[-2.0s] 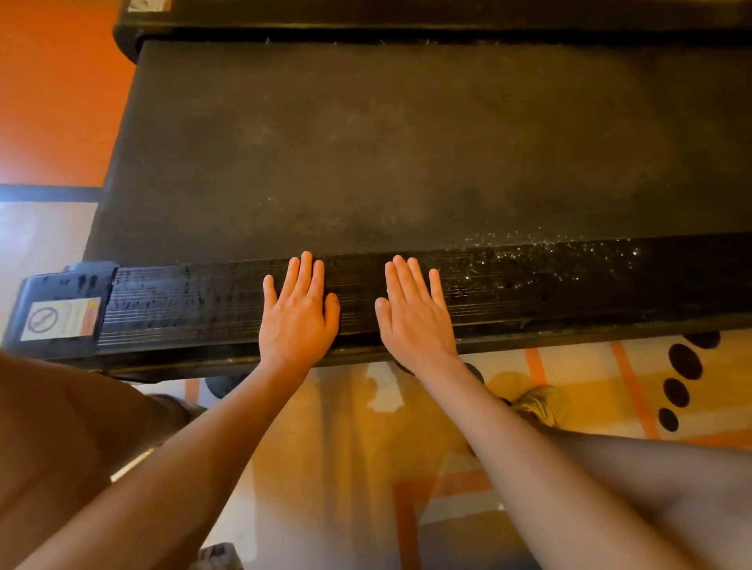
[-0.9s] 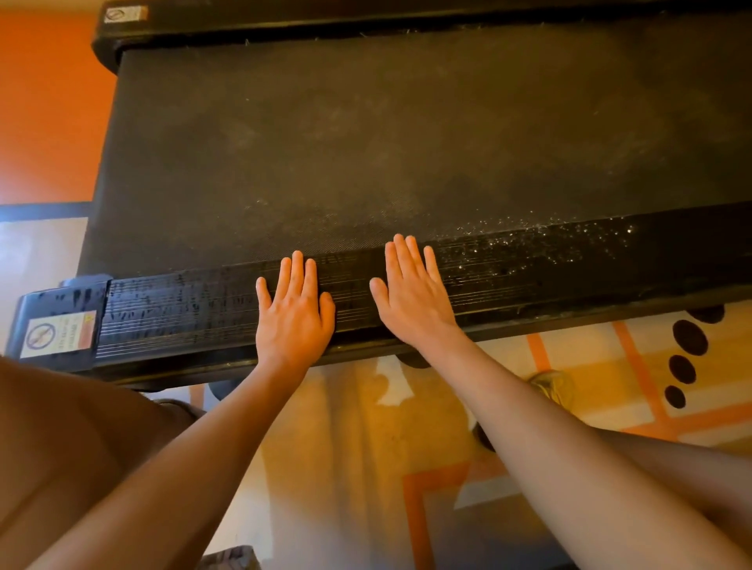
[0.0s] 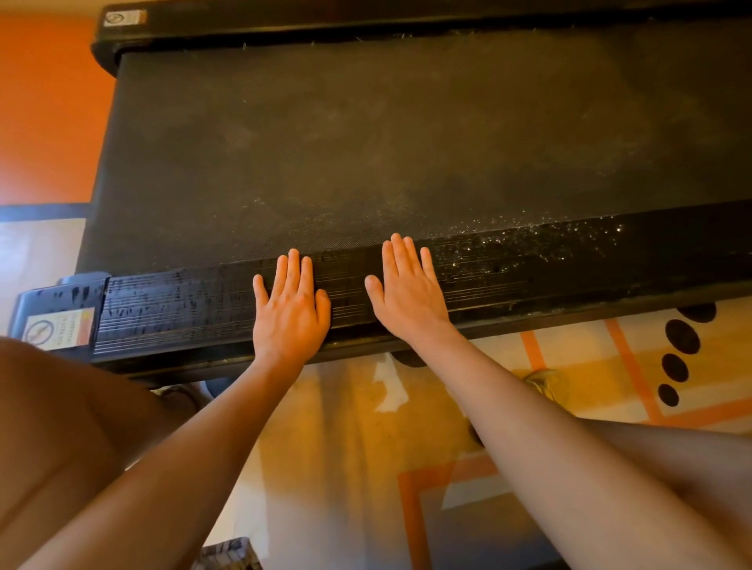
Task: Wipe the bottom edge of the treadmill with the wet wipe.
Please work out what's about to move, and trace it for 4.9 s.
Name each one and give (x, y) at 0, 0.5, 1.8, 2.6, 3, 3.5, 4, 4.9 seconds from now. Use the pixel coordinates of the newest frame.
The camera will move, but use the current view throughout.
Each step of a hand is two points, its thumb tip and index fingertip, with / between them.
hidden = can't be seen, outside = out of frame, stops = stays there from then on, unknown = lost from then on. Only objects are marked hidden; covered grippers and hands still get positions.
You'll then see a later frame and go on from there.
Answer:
right hand: (371, 274)/(391, 241) (378, 272)/(396, 240) (402, 313)/(415, 275) (396, 269)/(414, 235) (407, 278)/(421, 242) (412, 288)/(425, 252) (412, 300)/(426, 262) (411, 294)/(421, 256)

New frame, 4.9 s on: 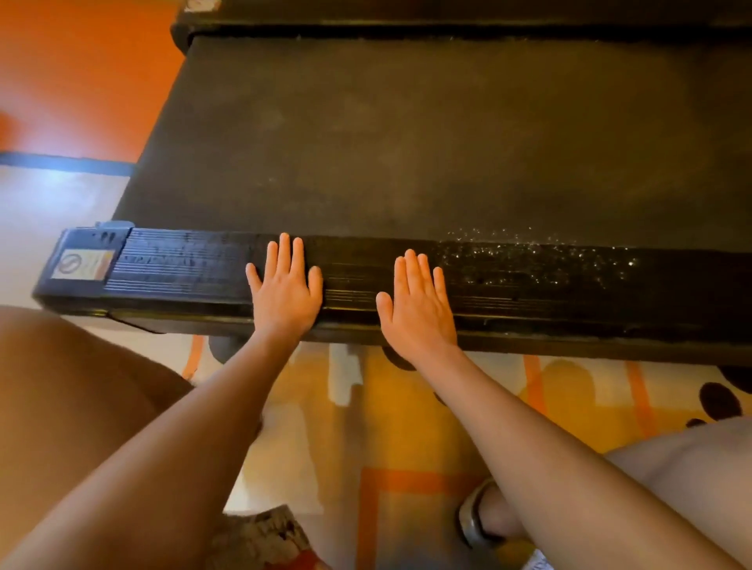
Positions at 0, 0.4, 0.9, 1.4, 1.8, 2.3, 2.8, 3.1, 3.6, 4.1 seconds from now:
white wet wipe: hidden hidden hidden hidden hidden hidden hidden (438, 243) (449, 238) (456, 231)
left hand: (314, 265)/(296, 239) (315, 265)/(295, 239) (316, 265)/(295, 239) (316, 265)/(294, 239) (316, 265)/(294, 239) (316, 264)/(296, 238) (372, 263)/(361, 236) (379, 264)/(367, 236) (382, 266)/(373, 238) (383, 266)/(373, 237)
right hand: (382, 289)/(403, 255) (388, 256)/(408, 226) (392, 268)/(416, 234) (393, 268)/(417, 235) (400, 264)/(422, 232) (403, 272)/(426, 240) (420, 289)/(427, 261) (409, 276)/(430, 244) (419, 270)/(444, 238) (424, 262)/(448, 232)

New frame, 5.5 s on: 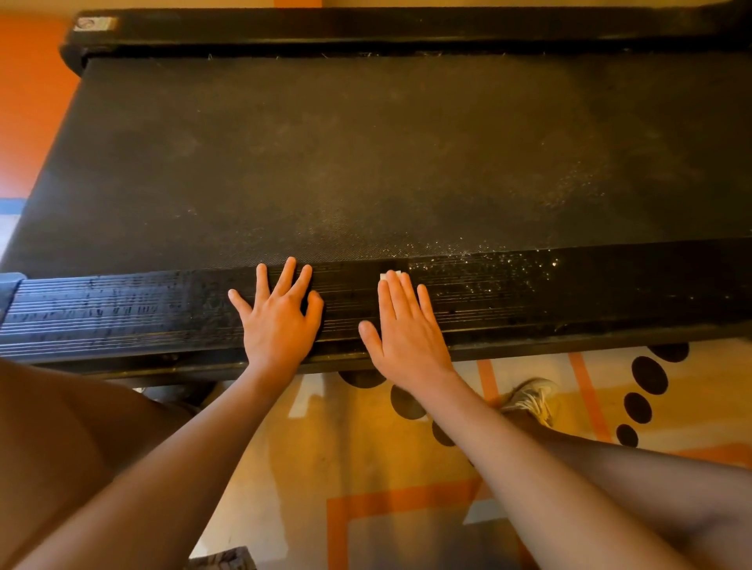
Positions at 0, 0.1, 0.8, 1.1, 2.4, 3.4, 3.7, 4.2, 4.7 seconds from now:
white wet wipe: (391, 275) (390, 257) (394, 273) (398, 263) (411, 288) (420, 285) (421, 251) (425, 253) (426, 256)
right hand: (365, 317)/(386, 276) (361, 297)/(384, 258) (371, 315)/(388, 277) (376, 300)/(393, 264) (387, 330)/(403, 291) (391, 329)/(414, 288) (391, 284)/(416, 252) (397, 291)/(419, 257) (399, 293)/(421, 259)

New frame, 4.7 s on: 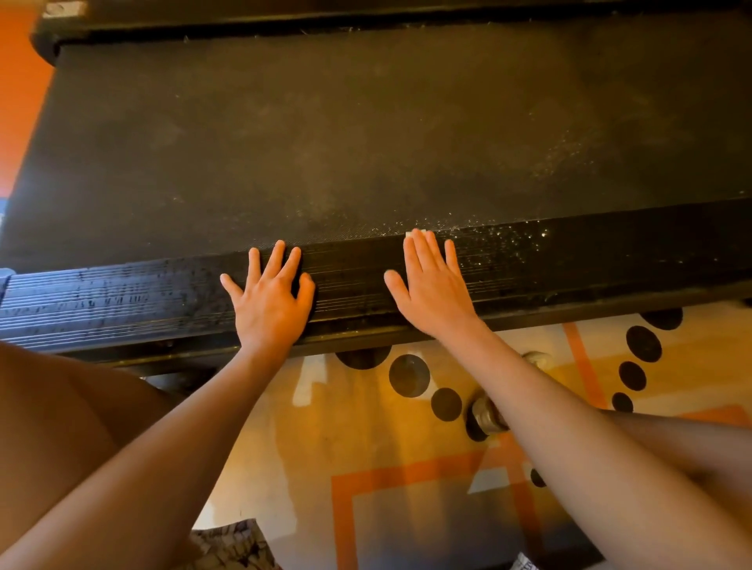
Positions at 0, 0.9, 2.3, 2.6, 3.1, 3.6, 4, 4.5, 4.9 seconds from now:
white wet wipe: (416, 233) (429, 276) hidden (438, 274) (419, 268) (410, 251) (420, 255) (421, 249) (429, 239)
left hand: (306, 273)/(296, 247) (371, 268)/(359, 242) stops
right hand: (390, 271)/(412, 237) (406, 318)/(421, 279) (402, 260)/(421, 228) (417, 319)/(432, 276) (400, 315)/(412, 273) (390, 294)/(404, 254) (399, 297)/(413, 260) (410, 286)/(417, 250) (419, 276)/(428, 239)

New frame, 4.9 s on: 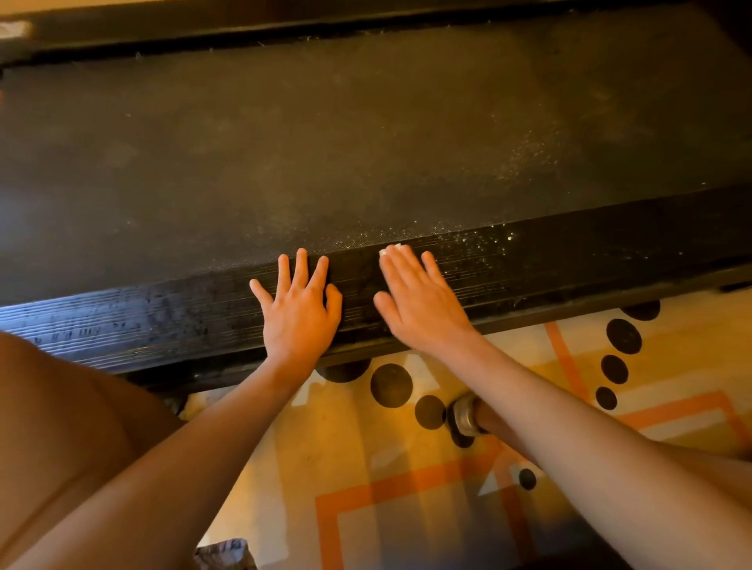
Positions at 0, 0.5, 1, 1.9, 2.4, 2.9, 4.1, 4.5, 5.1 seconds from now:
white wet wipe: (390, 249) (417, 247) (389, 276) (417, 279) (414, 244) (450, 231) (406, 271) (410, 275) (439, 266)
left hand: (331, 284)/(321, 256) (332, 283)/(322, 255) (332, 283)/(321, 255) (336, 281)/(323, 253) (353, 277)/(334, 250) stops
right hand: (381, 288)/(390, 249) (396, 286)/(414, 250) (370, 323)/(383, 281) (401, 323)/(411, 279) (406, 281)/(412, 244) (430, 263)/(441, 233) (391, 310)/(399, 273) (401, 314)/(406, 276) (419, 304)/(428, 268)

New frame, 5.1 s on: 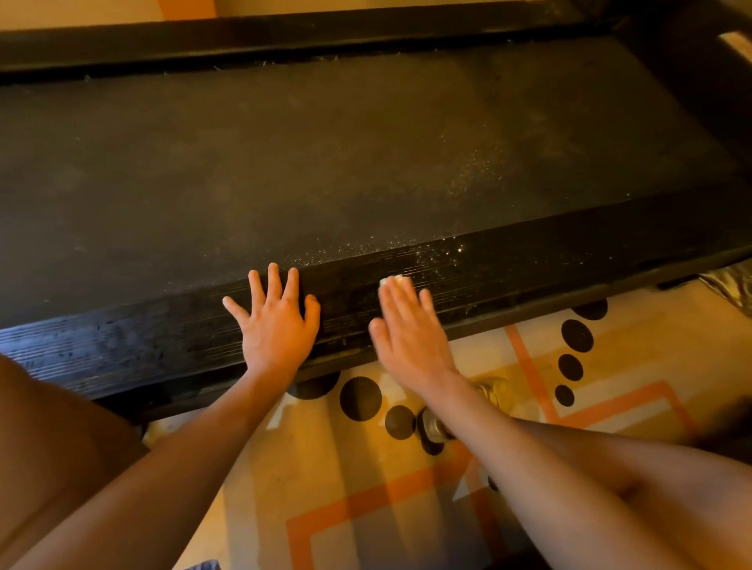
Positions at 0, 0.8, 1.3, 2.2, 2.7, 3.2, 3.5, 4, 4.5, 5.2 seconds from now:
white wet wipe: (391, 280) (387, 304) (405, 296) (406, 251) (380, 263) (404, 262) (397, 271) (405, 268) (393, 287) (408, 289)
left hand: (311, 295)/(292, 268) (308, 296)/(290, 268) (321, 291)/(305, 267) (338, 288)/(321, 263) stops
right hand: (373, 317)/(382, 282) (371, 350)/(381, 310) (391, 334)/(400, 296) (391, 274)/(399, 249) (369, 283)/(373, 259) (396, 293)/(401, 262) (387, 307)/(395, 273) (386, 302)/(395, 269) (387, 324)/(390, 288) (399, 326)/(404, 289)

